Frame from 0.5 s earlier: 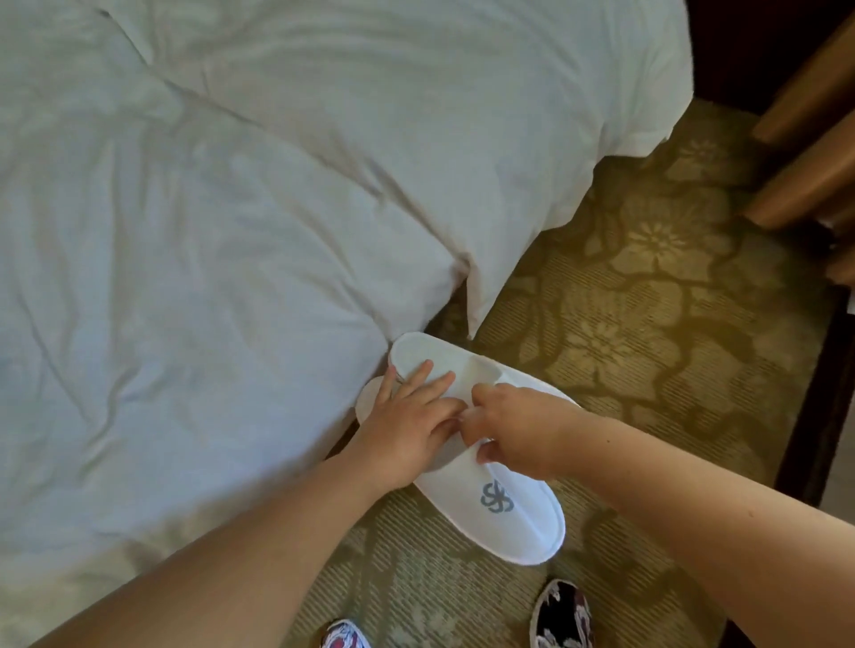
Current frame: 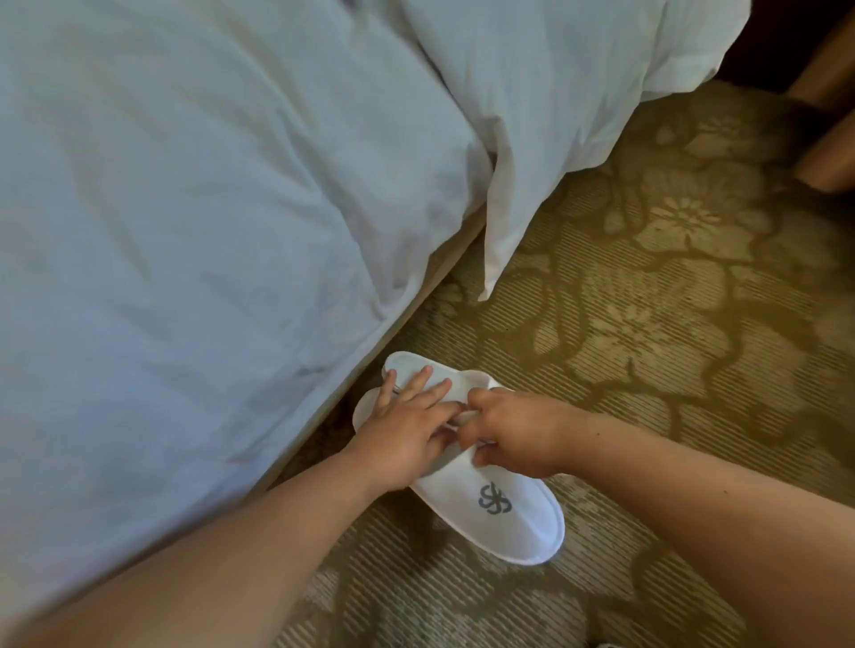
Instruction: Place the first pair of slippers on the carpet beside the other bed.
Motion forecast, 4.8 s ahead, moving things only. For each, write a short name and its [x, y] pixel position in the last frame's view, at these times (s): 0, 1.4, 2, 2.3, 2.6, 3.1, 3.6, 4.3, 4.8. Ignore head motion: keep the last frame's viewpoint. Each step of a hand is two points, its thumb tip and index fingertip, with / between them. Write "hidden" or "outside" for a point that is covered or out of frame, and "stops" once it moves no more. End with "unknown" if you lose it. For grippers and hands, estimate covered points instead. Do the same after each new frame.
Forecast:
white slipper with grey logo: [457, 391] [444, 449] stops
white slipper with grey logo: [458, 478] [417, 508] [417, 508] [417, 508] [417, 508] [417, 508] [417, 508] [410, 508] [413, 500]
left hand: [454, 424]/[469, 404] [407, 360]/[382, 387] [409, 358]/[383, 383] [415, 353]/[381, 383] [415, 350]/[386, 376] [414, 352]/[387, 379] [407, 367]/[370, 390] [393, 395]/[355, 422] [395, 383]/[365, 402]
right hand: [470, 454]/[453, 446] [530, 410]/[539, 435] [522, 434]/[522, 465] [516, 435]/[515, 458] [510, 434]/[510, 461] [516, 427]/[510, 461] [529, 452]/[516, 472] [504, 486]/[490, 525] [511, 483]/[495, 524]

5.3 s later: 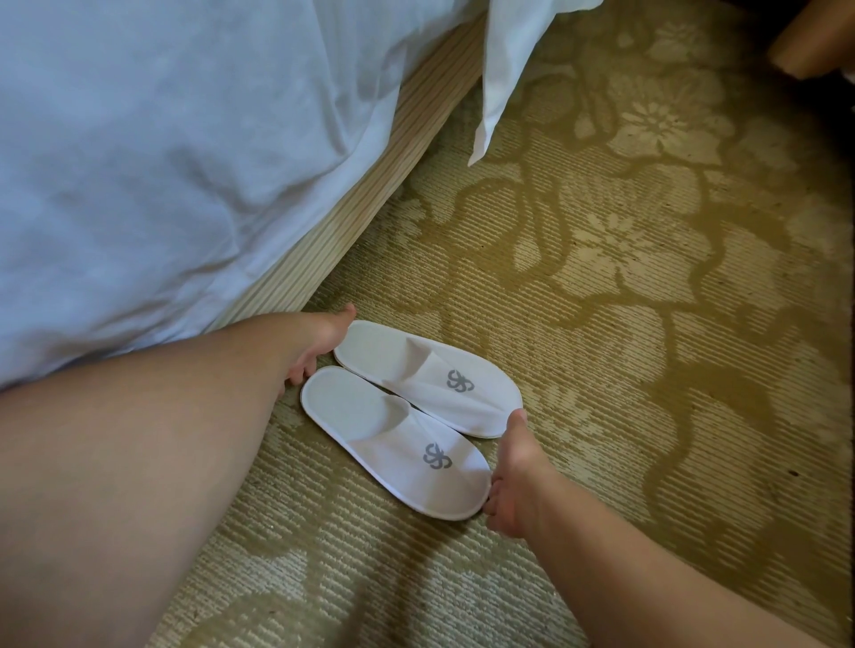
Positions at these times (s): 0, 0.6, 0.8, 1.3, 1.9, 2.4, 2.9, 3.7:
left hand: [358, 302]/[322, 339] [359, 303]/[324, 334] [359, 303]/[322, 336] [353, 301]/[322, 341] [351, 299]/[322, 345] [356, 293]/[319, 333] [378, 267]/[347, 300] [381, 266]/[349, 292]
right hand: [517, 405]/[490, 461] [512, 402]/[493, 452] [514, 401]/[488, 447] [511, 405]/[483, 448] [508, 398]/[491, 444] [509, 386]/[498, 428] [541, 341]/[534, 391] [530, 340]/[510, 385]

